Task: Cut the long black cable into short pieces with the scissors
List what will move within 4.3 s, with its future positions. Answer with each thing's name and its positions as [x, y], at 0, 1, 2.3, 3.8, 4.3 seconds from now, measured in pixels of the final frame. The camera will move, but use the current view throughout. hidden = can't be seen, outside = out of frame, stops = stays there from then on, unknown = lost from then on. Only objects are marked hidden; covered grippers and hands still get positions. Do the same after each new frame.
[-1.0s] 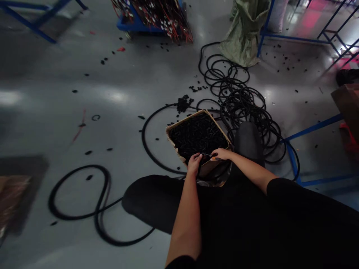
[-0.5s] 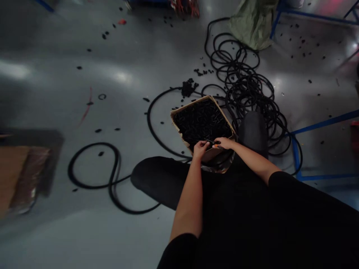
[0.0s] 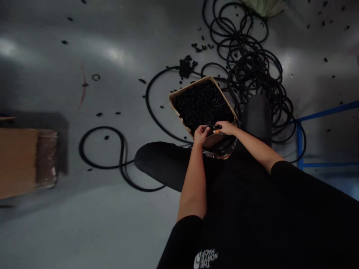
long black cable: [209, 132] [204, 136] [202, 134] [205, 132] [209, 133]

